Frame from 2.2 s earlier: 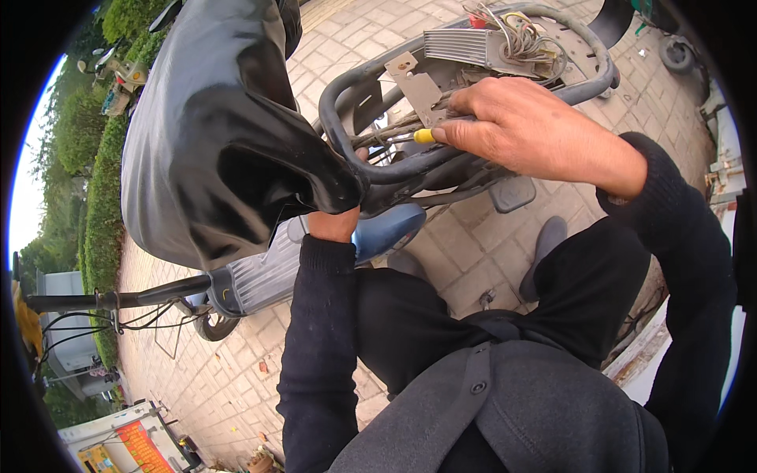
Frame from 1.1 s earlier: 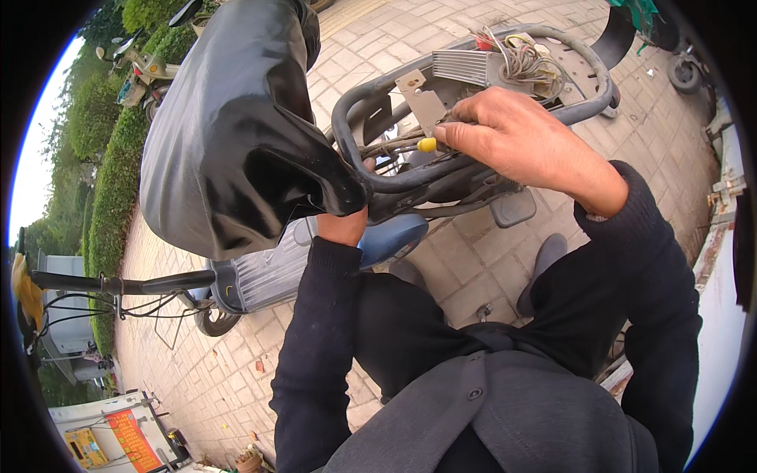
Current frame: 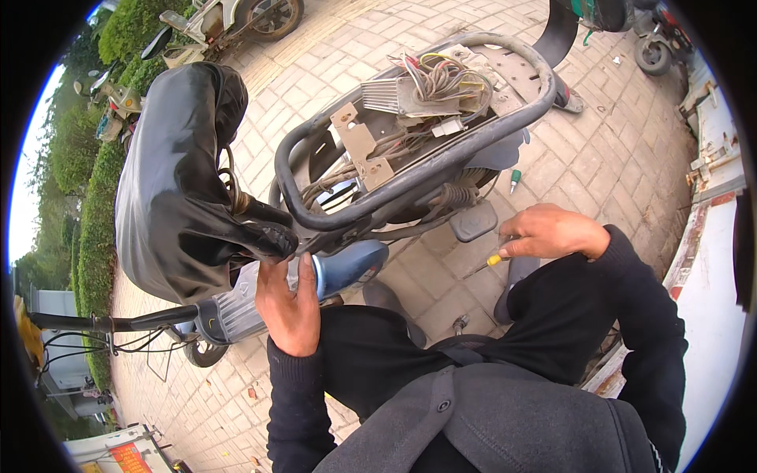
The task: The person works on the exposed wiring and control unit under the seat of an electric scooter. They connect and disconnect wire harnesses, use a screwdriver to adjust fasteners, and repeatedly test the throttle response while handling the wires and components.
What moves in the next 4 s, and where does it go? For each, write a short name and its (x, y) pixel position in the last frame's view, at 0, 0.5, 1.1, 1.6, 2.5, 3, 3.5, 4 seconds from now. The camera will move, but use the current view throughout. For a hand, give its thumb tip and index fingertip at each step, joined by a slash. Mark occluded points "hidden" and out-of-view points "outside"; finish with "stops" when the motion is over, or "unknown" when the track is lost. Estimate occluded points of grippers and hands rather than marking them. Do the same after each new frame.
yellow and black screwdriver: (493, 260) (474, 277) (477, 282) (478, 282) (471, 284) (477, 284) (485, 284) (485, 284)
silver finned controller box: (396, 96) (391, 97) (389, 55) (381, 59) (349, 69) (356, 66) (348, 69) (334, 64)
wire harness with connectors and yellow terminal block: (447, 83) (450, 84) (440, 73) (432, 75) (391, 64) (394, 60) (388, 64) (369, 65)
left hand: (310, 257)/(298, 242) (464, 144)/(432, 134) (427, 91)/(411, 82) (397, 82)/(392, 82) (317, 92)/(325, 84) (328, 91)/(339, 83) (319, 89)/(329, 82) (321, 88)/(329, 77)
right hand: (503, 256)/(514, 247) (478, 278)/(482, 265) (480, 279)/(480, 267) (480, 279)/(490, 262) (477, 282)/(479, 274) (453, 302)/(452, 297) (403, 125)/(438, 128) (403, 107)/(418, 114)

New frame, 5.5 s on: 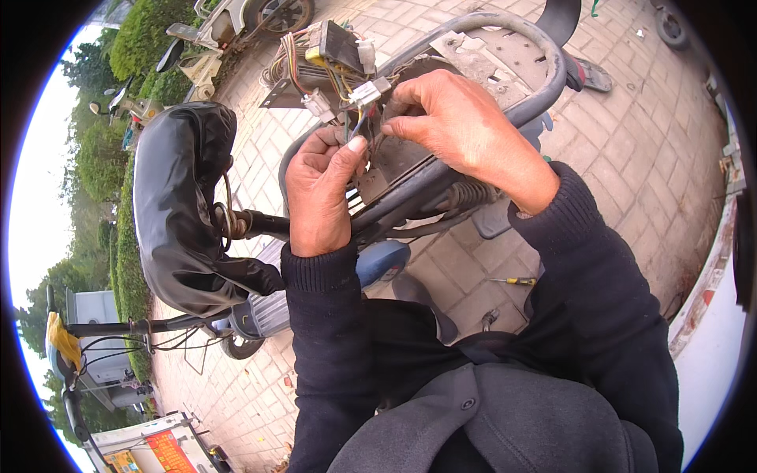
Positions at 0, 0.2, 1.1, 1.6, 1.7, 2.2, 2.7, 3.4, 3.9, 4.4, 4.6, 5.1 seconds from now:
silver finned controller box: (302, 80) (297, 84) (310, 72) (315, 72) (311, 74) (322, 69) (320, 70) (318, 74) (345, 82) (342, 88) (347, 73) (378, 76)
wire harness with connectors and yellow terminal block: (343, 85) (337, 84) (353, 79) (364, 82) (361, 83) (369, 75) (366, 74) (366, 77) (397, 75) (379, 96) (394, 91) (433, 98)
left hand: (359, 140)/(357, 133) (351, 140)/(353, 134) (351, 130)/(352, 134) (359, 134)/(355, 132) (359, 134)/(355, 131) (368, 122)/(365, 120) (361, 121)/(359, 123) (369, 135)/(364, 133) (400, 153)/(388, 141) (408, 162)/(399, 142) (413, 166)/(408, 144) (418, 175)/(415, 136)
right hand: (392, 127)/(406, 117) (383, 121)/(406, 118) (380, 125)/(399, 116) (389, 125)/(408, 118) (387, 124)/(405, 122) (407, 121)/(426, 123) (405, 113)/(427, 115) (392, 124)/(411, 122) (447, 92)/(466, 84) (400, 104)/(367, 85) (402, 86)/(384, 59) (475, 104)/(455, 74)

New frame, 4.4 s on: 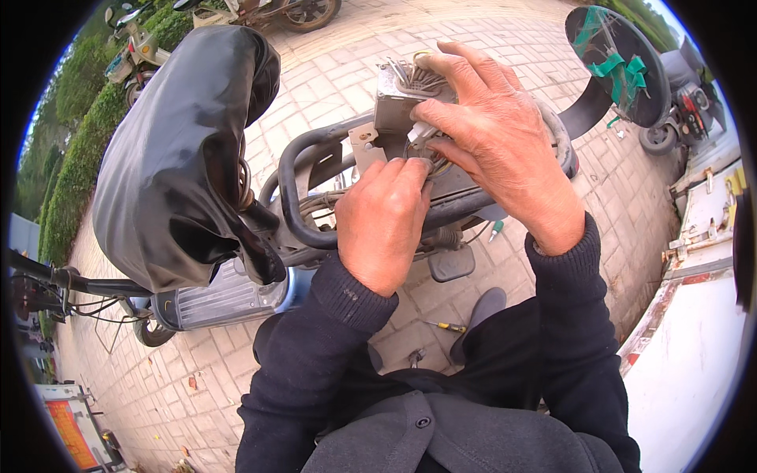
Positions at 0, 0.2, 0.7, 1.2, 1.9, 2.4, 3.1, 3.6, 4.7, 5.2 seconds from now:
silver finned controller box: (396, 101) (406, 90) (432, 106) (432, 106) (431, 99) (433, 94) (495, 60) (495, 64) (510, 67) (517, 71)
wire harness with connectors and yellow terminal block: (426, 124) (438, 125) (469, 145) (475, 147) (449, 159) (440, 153) (478, 135) (481, 136) (472, 137) (469, 138)
left hand: (420, 191)/(422, 171) (423, 197)/(428, 175) (425, 206)/(439, 170) (430, 193)/(433, 170) (446, 202)/(445, 185) (447, 201)/(448, 176) (447, 205)/(445, 171) (448, 205)/(445, 172) (407, 133)/(404, 116) (402, 125)/(402, 102)
right hand: (442, 138)/(429, 110) (446, 124)/(447, 95) (498, 163)/(500, 134) (499, 193)/(504, 173) (473, 143)/(472, 134) (453, 143)/(456, 126) (492, 101)/(489, 102) (500, 116)/(492, 106) (499, 132)/(495, 115) (497, 132)/(497, 113)

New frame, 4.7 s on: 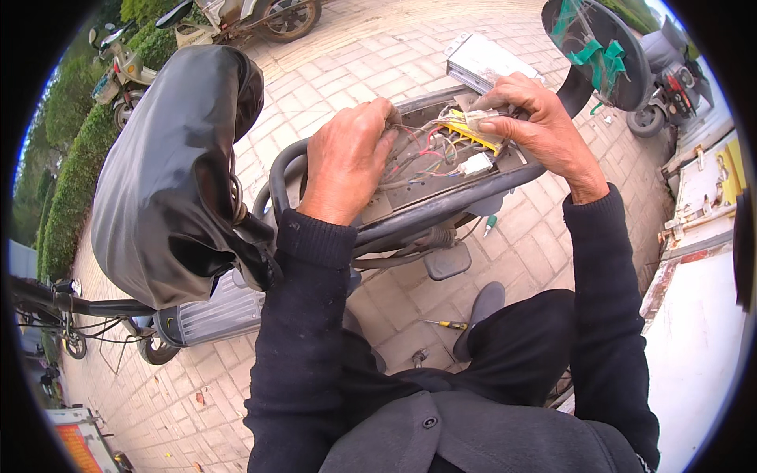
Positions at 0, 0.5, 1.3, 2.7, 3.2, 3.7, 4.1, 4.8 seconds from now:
left hand: (391, 137)/(388, 120) (385, 129)/(384, 107) (391, 143)/(388, 122) (424, 143)/(426, 116) (443, 124)/(432, 115) (447, 121)/(434, 114) (442, 125)/(431, 121) (443, 140)/(435, 122)
right hand: (481, 129)/(476, 112) (479, 128)/(478, 110) (475, 127)/(476, 111) (487, 125)/(487, 107) (487, 111)/(491, 100) (488, 100)/(487, 90) (488, 110)/(492, 97) (475, 124)/(480, 110)

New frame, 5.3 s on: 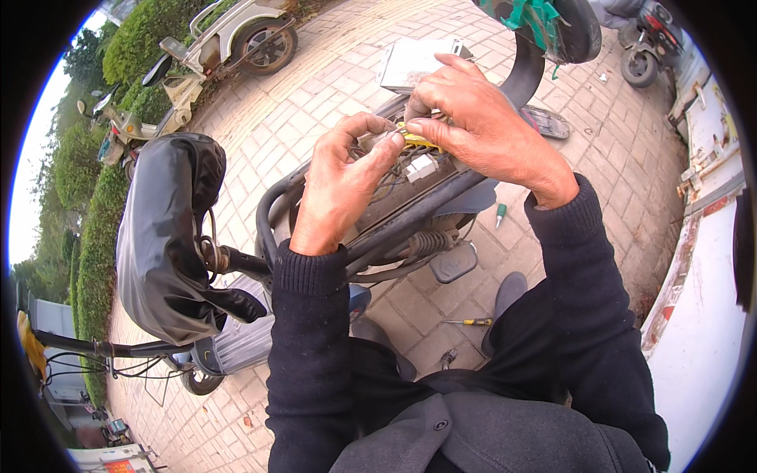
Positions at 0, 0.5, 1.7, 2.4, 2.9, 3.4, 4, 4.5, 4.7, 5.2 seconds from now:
silver finned controller box: (418, 63) (401, 62) (394, 68) (399, 68) (395, 67) (391, 67) (385, 70) (379, 76) (379, 76) (351, 78)
wire harness with connectors and yellow terminal block: (409, 147) (402, 145) (400, 143) (414, 133) (408, 134) (396, 145) (400, 146) (418, 128) (415, 129) (386, 125)
left hand: (395, 141)/(390, 139) (391, 150)/(393, 146) (387, 144)/(386, 127) (382, 142)/(379, 118) (370, 142)/(367, 125) (380, 149)/(379, 124) (389, 146)/(383, 126) (397, 146)/(380, 150) (386, 133)/(383, 141) (334, 137)/(350, 135)
right hand: (415, 130)/(421, 114) (394, 127)/(400, 107) (420, 132)/(415, 114) (445, 103)/(450, 87) (445, 93)/(444, 74) (403, 135)/(398, 113) (406, 136)/(403, 112) (438, 64)/(440, 61) (427, 77)/(429, 66) (406, 101)/(411, 96)

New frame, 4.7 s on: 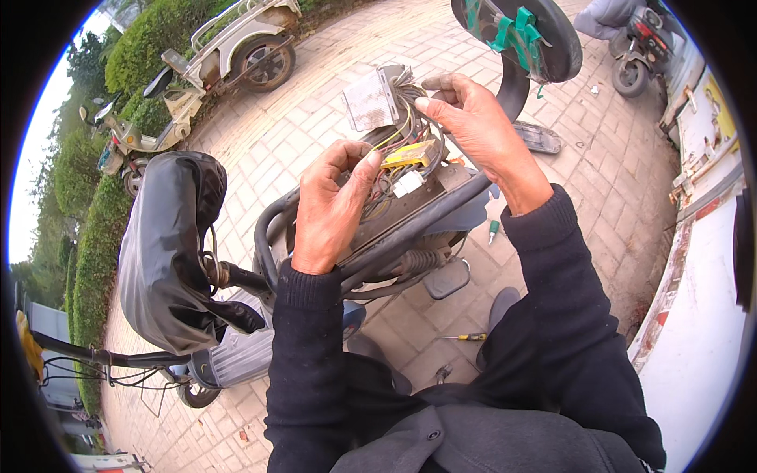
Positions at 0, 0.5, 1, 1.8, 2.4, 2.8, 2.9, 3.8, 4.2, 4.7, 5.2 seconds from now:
silver finned controller box: (371, 101) (345, 102) (347, 110) (344, 113) (347, 113) (345, 116) (343, 118) (344, 112) (342, 115) (342, 109) (338, 129)
wire harness with connectors and yellow terminal block: (406, 151) (378, 148) (368, 150) (371, 151) (377, 150) (375, 158) (371, 158) (373, 155) (373, 157) (373, 156) (382, 128)
left hand: (378, 157)/(375, 164) (329, 160)/(344, 158) (348, 171)/(360, 167) (349, 167)/(354, 164) (367, 182)/(374, 180) (333, 177)/(344, 170) (335, 179)/(346, 172) (332, 156)/(332, 149) (345, 158)/(340, 137) (344, 160)/(347, 142) (376, 156)/(370, 151)
right hand: (417, 101)/(420, 89) (397, 125)/(402, 119) (370, 149)/(384, 138) (384, 137)/(384, 136) (372, 147)/(384, 144) (389, 146)/(399, 142) (392, 149)/(403, 142) (388, 133)/(390, 129) (390, 141)/(392, 126) (391, 141)/(394, 127) (405, 128)/(393, 114)

